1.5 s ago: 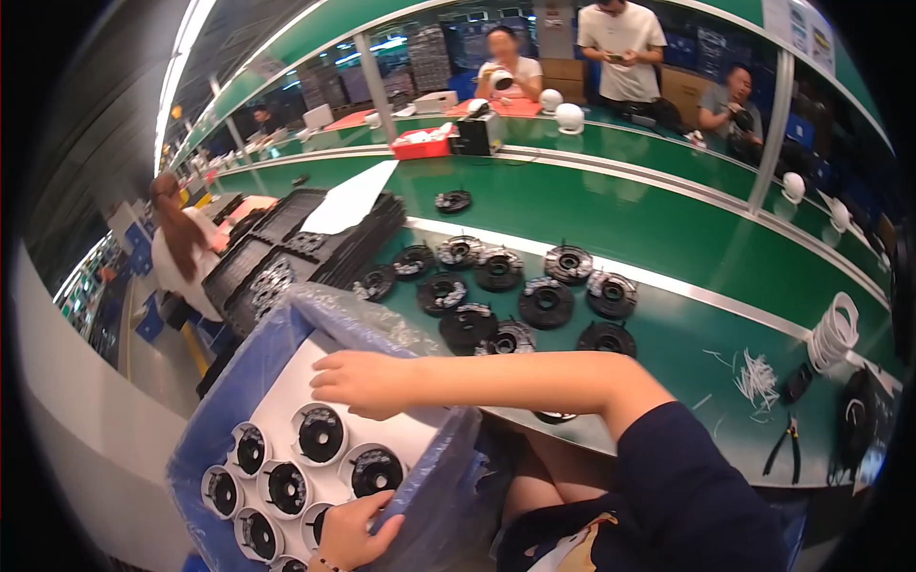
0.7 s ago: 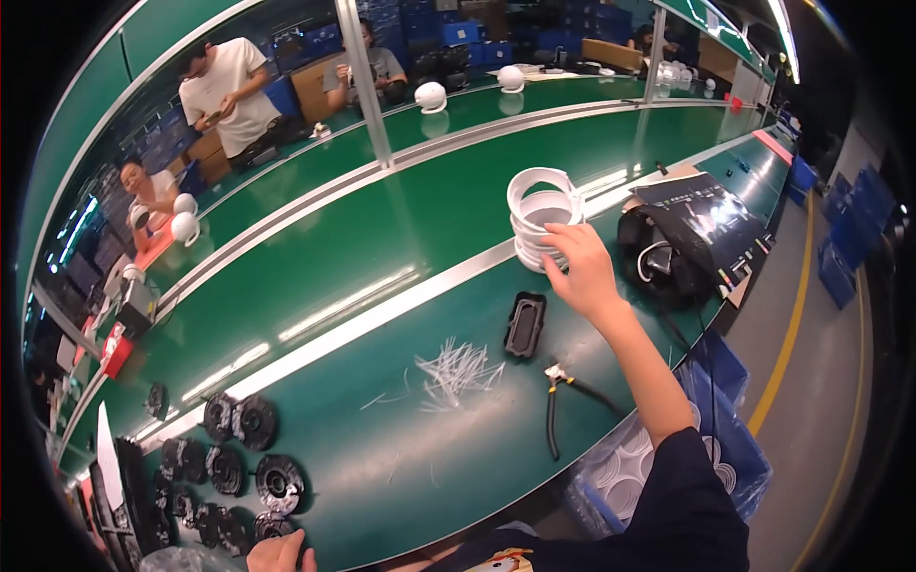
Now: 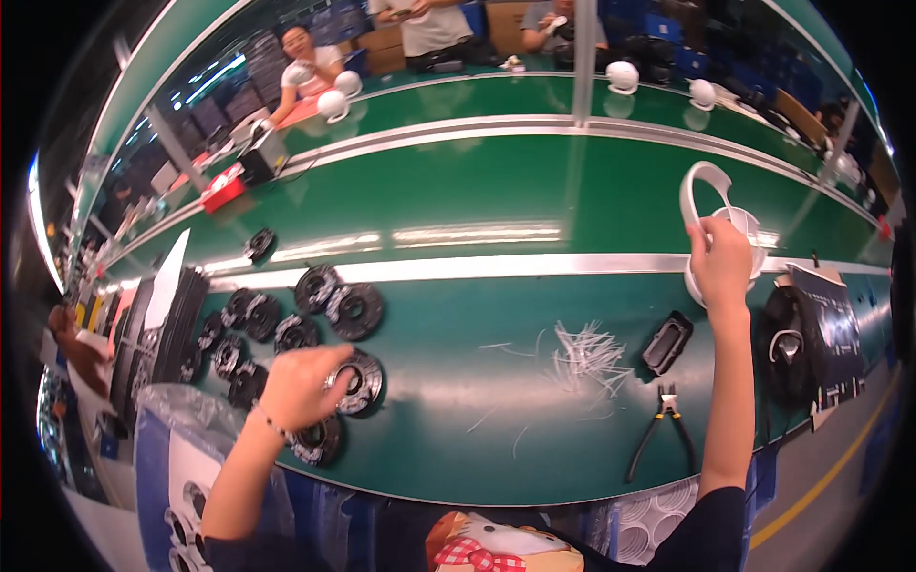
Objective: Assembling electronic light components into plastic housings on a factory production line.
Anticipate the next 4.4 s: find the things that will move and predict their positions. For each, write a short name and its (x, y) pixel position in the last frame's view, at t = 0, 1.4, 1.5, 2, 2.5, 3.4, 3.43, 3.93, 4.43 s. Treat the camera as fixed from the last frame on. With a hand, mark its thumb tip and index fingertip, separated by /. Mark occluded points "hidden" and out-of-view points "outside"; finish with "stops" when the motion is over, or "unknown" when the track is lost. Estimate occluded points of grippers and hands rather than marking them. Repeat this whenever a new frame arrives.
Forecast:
white plastic ring housing: (707, 203) (434, 416) (438, 415) (418, 416) (419, 367) (445, 345) (446, 345) (427, 357) (422, 363)
black disc with circuit board: (355, 310) (373, 280) (368, 286) (354, 283) (291, 271) (451, 348) (452, 349) (430, 367) (430, 369)
left hand: (347, 373)/(347, 353) (361, 293)/(354, 282) (356, 301)/(350, 290) (345, 299)/(342, 287) (293, 293)/(274, 279) (452, 381)/(445, 351) (450, 388)/(447, 350) (389, 330)/(436, 332) (393, 335)/(439, 336)
right hand: (694, 227)/(699, 230) (457, 443)/(486, 422) (460, 438)/(489, 422) (444, 462)/(437, 371) (434, 395)/(483, 306) (426, 397)/(501, 315) (428, 396)/(502, 314) (421, 416)/(470, 319) (421, 420)/(468, 320)

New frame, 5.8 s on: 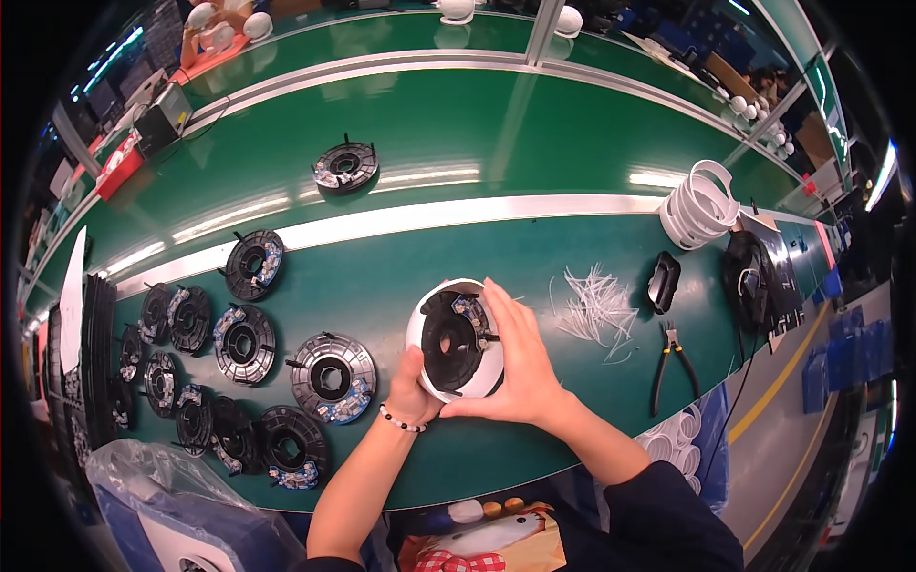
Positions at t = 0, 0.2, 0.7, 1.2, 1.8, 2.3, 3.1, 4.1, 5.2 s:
white plastic ring housing: (455, 340) (447, 338) (432, 321) (356, 288) stops
black disc with circuit board: (452, 340) (447, 336) (431, 327) (360, 291) stops
black disc with circuit board: (345, 167) (345, 167) (345, 167) (345, 167) (423, 152) (485, 184) (523, 415) hidden (502, 375)
left hand: (397, 333)/(453, 299) (418, 350)/(446, 301) (375, 306)/(422, 282) (472, 337)/(510, 345) (469, 332)/(508, 340) (457, 321)/(500, 330) (392, 316)/(487, 309) unknown
right hand: (449, 410)/(489, 287) (432, 406)/(491, 287) (477, 358)/(458, 330) (408, 303)/(386, 295) (409, 194)/(402, 173) (466, 203)/(456, 188) (502, 409)/(500, 405) (673, 199)/(684, 194) (700, 178)/(702, 178)

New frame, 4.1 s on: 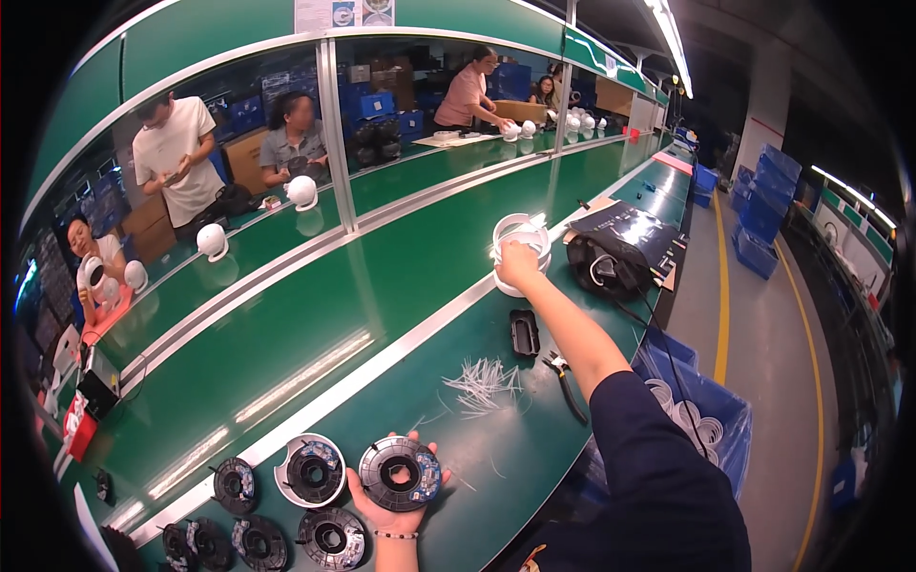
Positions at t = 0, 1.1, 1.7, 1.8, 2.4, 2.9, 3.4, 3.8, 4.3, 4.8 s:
black disc with circuit board: hidden (396, 467) (375, 466) (369, 465) (358, 469) (370, 470) (360, 452) (359, 459) stops
white plastic ring housing: (521, 236) (520, 228) (465, 415) (478, 434) (487, 477) (467, 468) (384, 440) (391, 452) (388, 461) (386, 462)
right hand: (500, 266)/(507, 255) (507, 235)/(509, 234) (510, 450)/(501, 445) (517, 468)/(508, 464) (511, 517)/(483, 461) (483, 502)/(449, 430) (397, 476)/(386, 395) (416, 492)/(382, 413) (412, 505)/(380, 430) (415, 507)/(377, 432)

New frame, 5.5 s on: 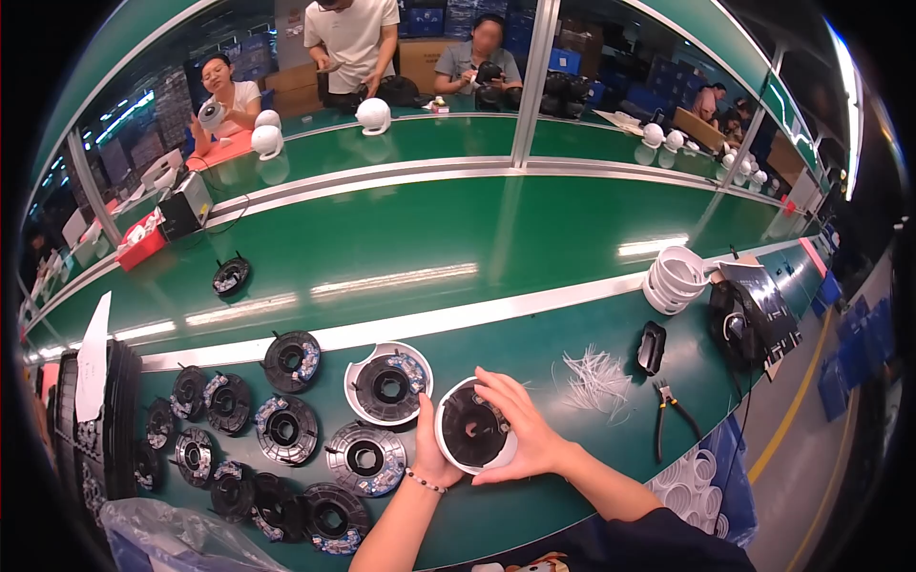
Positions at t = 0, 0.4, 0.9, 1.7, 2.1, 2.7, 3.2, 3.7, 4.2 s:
black disc with circuit board: (474, 425) (473, 422) (466, 424) (476, 416) (485, 410) (491, 416) (500, 422) (491, 418) (488, 422)
white plastic ring housing: (477, 425) (474, 421) (467, 421) (476, 412) (486, 407) (493, 419) (502, 429) (493, 419) (489, 423)
left hand: (416, 392)/(478, 385) (419, 385)/(476, 380) (427, 402)/(465, 388) (426, 394)/(457, 378) (440, 391)/(452, 376) (453, 401)/(459, 382) (462, 416)/(467, 389) (433, 396)/(477, 390) (432, 395)/(484, 387)
right hand: (478, 476)/(479, 388) (479, 472)/(476, 380) (464, 468)/(476, 380) (474, 462)/(475, 413) (479, 464)/(479, 416) (528, 376)/(524, 378) (529, 382)/(530, 401) (525, 383)/(509, 377) (489, 468)/(505, 379)

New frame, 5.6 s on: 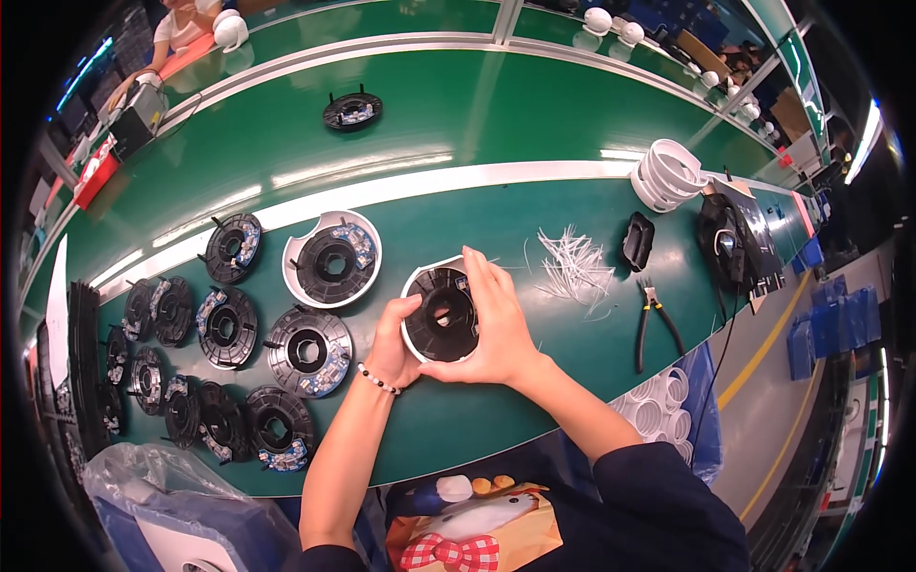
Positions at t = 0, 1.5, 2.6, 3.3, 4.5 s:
black disc with circuit board: (444, 313) (461, 288) (466, 286) hidden (462, 294)
white plastic ring housing: (445, 312) (462, 285) (460, 292) (469, 292) (469, 292)
black disc with circuit board: (352, 112) (352, 112) (367, 182) (399, 330) (407, 313)
white plastic ring housing: (673, 164) (673, 164) (673, 164) (673, 164) (488, 252)
right hand: (429, 361)/(473, 247) (468, 263)/(477, 256) (475, 210)/(450, 185) (482, 331)/(456, 302) (529, 313)/(547, 290)

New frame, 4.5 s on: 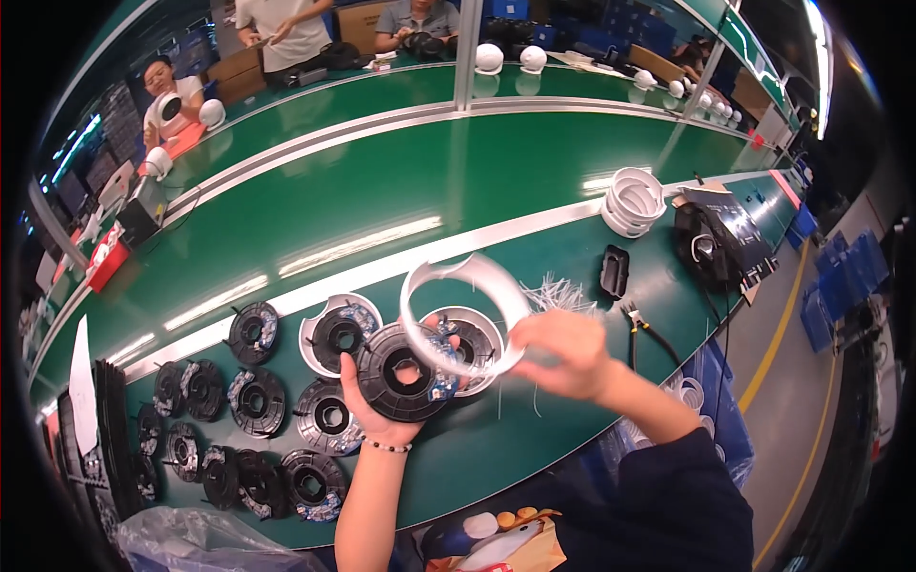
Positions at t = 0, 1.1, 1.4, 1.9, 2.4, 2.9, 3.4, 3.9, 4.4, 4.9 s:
black disc with circuit board: (406, 372) (406, 379) (399, 367) (407, 395) (419, 370) (416, 366) (409, 369) stops
white plastic ring housing: (465, 315) (425, 394) (441, 365) (435, 378) (437, 360) (421, 363) (424, 365) (414, 373) (412, 380) (412, 371)
left hand: (344, 352)/(408, 314) (353, 357)/(408, 326) (351, 352)/(408, 314) (411, 363)/(421, 308) (423, 350)/(423, 306) (346, 354)/(409, 325) (355, 357)/(399, 319) (358, 356)/(394, 315) (333, 358)/(410, 327) (354, 374)/(399, 330)
right hand: (513, 358)/(523, 336) (446, 447)/(414, 343) (468, 429)/(458, 301) (454, 415)/(471, 302) (449, 412)/(472, 297) (427, 432)/(439, 316) (429, 432)/(436, 315) (414, 440)/(431, 329) (429, 440)/(419, 323) (418, 428)/(421, 336)

